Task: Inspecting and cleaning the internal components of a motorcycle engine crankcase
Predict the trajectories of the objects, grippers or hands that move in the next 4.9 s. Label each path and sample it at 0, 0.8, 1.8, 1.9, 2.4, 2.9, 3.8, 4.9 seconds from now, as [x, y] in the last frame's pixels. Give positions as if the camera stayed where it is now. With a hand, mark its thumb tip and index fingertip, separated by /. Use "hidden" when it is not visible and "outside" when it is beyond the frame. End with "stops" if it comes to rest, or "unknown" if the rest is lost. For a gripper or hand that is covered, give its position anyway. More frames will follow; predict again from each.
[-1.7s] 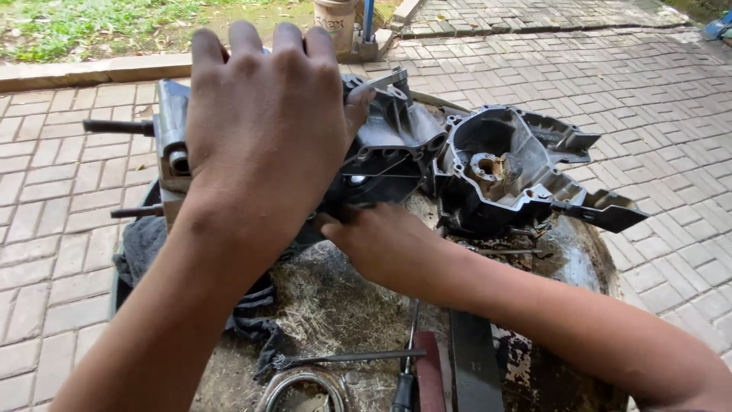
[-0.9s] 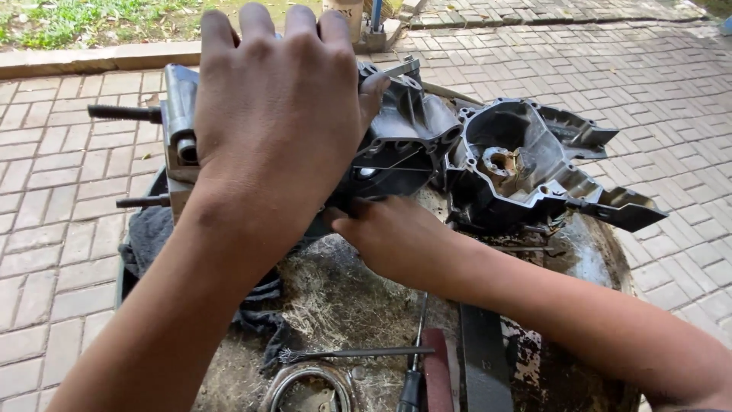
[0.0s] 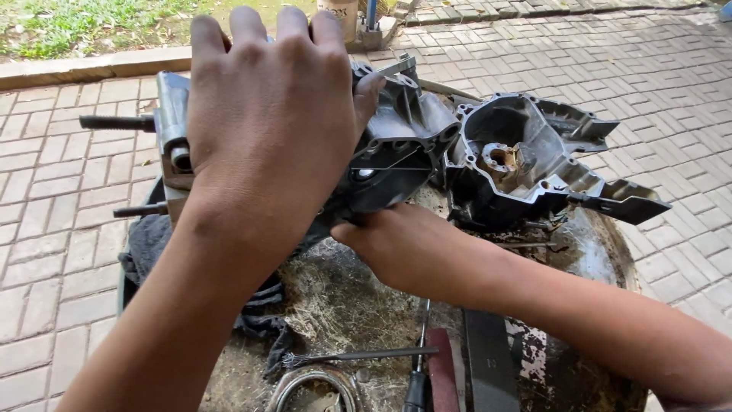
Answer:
grey crankcase half with bearings and studs: [343, 162] [348, 162] [353, 160] [350, 161] [345, 137] [360, 148] [375, 171] [369, 164]
left hand: [385, 72]/[310, 37] [385, 76]/[312, 27] [388, 84]/[312, 42] [386, 81]/[311, 40] [402, 87]/[322, 63] [412, 99]/[344, 83] [429, 110]/[365, 106] [417, 107]/[351, 96]
right hand: [372, 245]/[364, 249] [357, 238]/[346, 236] [384, 212]/[365, 196] [397, 214]/[370, 202] [430, 213]/[390, 201] [412, 247]/[394, 212] [421, 253]/[383, 214] [415, 235]/[416, 234]

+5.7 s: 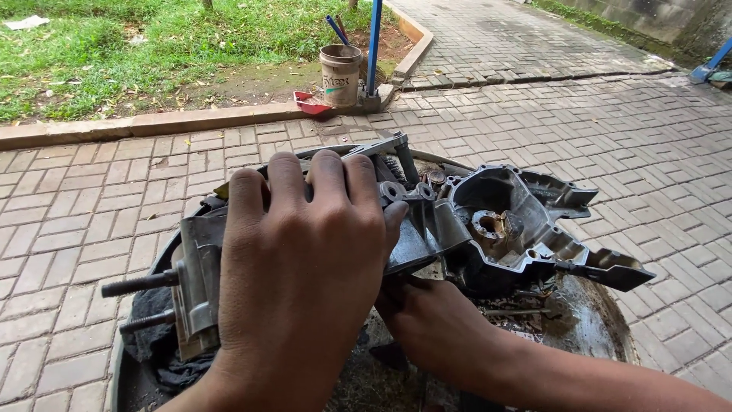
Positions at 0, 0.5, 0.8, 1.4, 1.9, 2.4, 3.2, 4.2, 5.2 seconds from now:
grey crankcase half with bearings and studs: [349, 252] [350, 252] [347, 252] [347, 252] [350, 250] [348, 246] [346, 240] stops
left hand: [399, 206]/[341, 202] [400, 204]/[342, 204] [400, 206]/[345, 205] [400, 207]/[340, 199] [398, 204]/[340, 202] [398, 202]/[340, 195] [390, 204]/[335, 182] [390, 201]/[331, 169] [391, 200]/[331, 170]
right hand: [399, 320]/[381, 306] [416, 320]/[417, 320] [413, 318]/[412, 319] [400, 324]/[382, 308] [404, 306]/[396, 299] [399, 305]/[369, 280] [398, 301]/[364, 283] [415, 303]/[373, 290] [404, 311]/[384, 294]

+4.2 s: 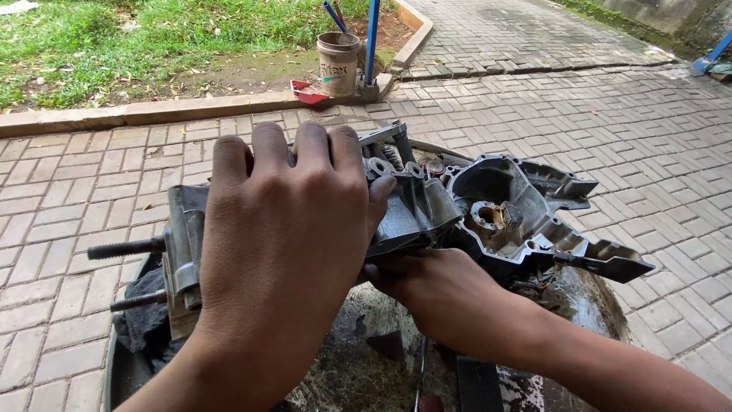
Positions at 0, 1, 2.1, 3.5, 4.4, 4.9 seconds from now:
left hand: [387, 187]/[326, 153] [387, 186]/[326, 154] [388, 182]/[325, 159] [386, 180]/[325, 161] [389, 174]/[322, 153] [393, 177]/[335, 123]
right hand: [412, 293]/[369, 280] [400, 300]/[380, 283] [409, 300]/[377, 275] [403, 307]/[373, 284] [391, 303]/[377, 286] [440, 300]/[410, 292]

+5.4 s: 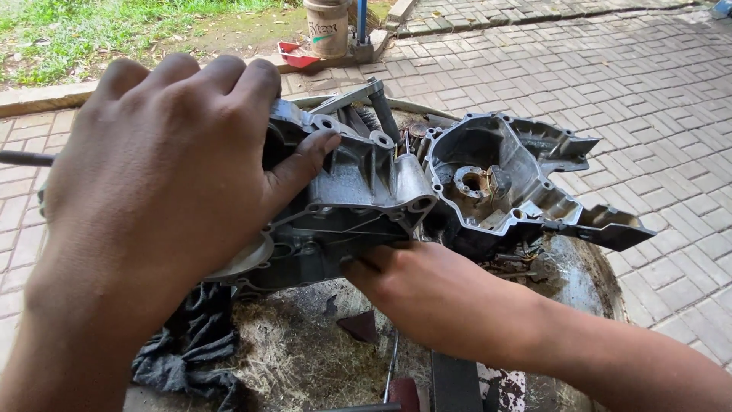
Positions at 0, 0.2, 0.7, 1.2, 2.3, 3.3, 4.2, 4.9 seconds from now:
grey crankcase half with bearings and studs: [286, 206] [289, 207] [290, 205] [286, 206] [268, 209] stops
flat metal scraper blade: hidden hidden [335, 269] [345, 286] hidden hidden hidden hidden
left hand: [335, 146]/[261, 81] [336, 147]/[255, 103] [336, 152]/[264, 93] [333, 144]/[252, 102] [301, 108]/[211, 90] [304, 123]/[211, 97] [308, 119]/[210, 79] [304, 119]/[209, 73]
right hand: [393, 281]/[343, 269] [365, 268]/[355, 275] [345, 279]/[344, 274] [343, 284]/[355, 292] [365, 264]/[330, 240] [372, 276]/[310, 245] [373, 269]/[308, 239] [369, 269]/[330, 250]

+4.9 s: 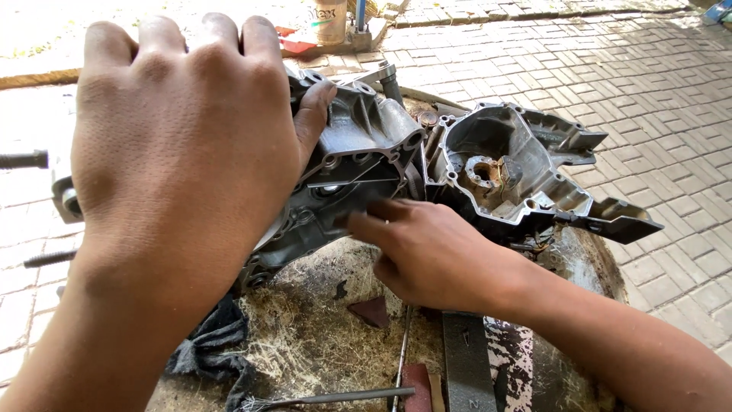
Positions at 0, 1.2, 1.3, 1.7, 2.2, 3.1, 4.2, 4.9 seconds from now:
grey crankcase half with bearings and studs: [292, 185] [294, 184] [293, 183] [296, 184] [293, 186] [290, 186] [278, 169] [282, 169]
flat metal scraper blade: hidden hidden hidden [357, 277] [363, 354] stops
small folded maroon sandpaper piece: [371, 311] [371, 311] [371, 311] [371, 311] [361, 307] [381, 270] stops
left hand: [334, 92]/[237, 36] [338, 89]/[240, 52] [341, 91]/[236, 58] [344, 93]/[237, 59] [338, 97]/[241, 55] [350, 104]/[241, 76] [327, 62]/[241, 69] [330, 64]/[243, 61]
right hand: [388, 253]/[348, 232] [366, 244]/[321, 225] [369, 245]/[322, 228] [394, 279]/[339, 288] [382, 316]/[350, 302] [387, 283]/[383, 274] [391, 288]/[380, 270] [389, 287]/[393, 279]

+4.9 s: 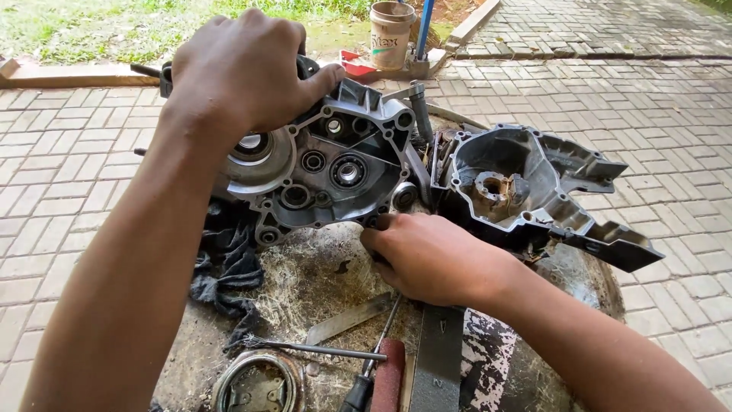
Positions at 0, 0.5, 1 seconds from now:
grey crankcase half with bearings and studs: [302, 151] [301, 154] [295, 168]
left hand: [346, 74]/[285, 67] [347, 74]/[288, 60] [352, 98]/[296, 70]
right hand: [375, 262]/[381, 258] [377, 268]/[382, 261] [355, 234]/[345, 233]

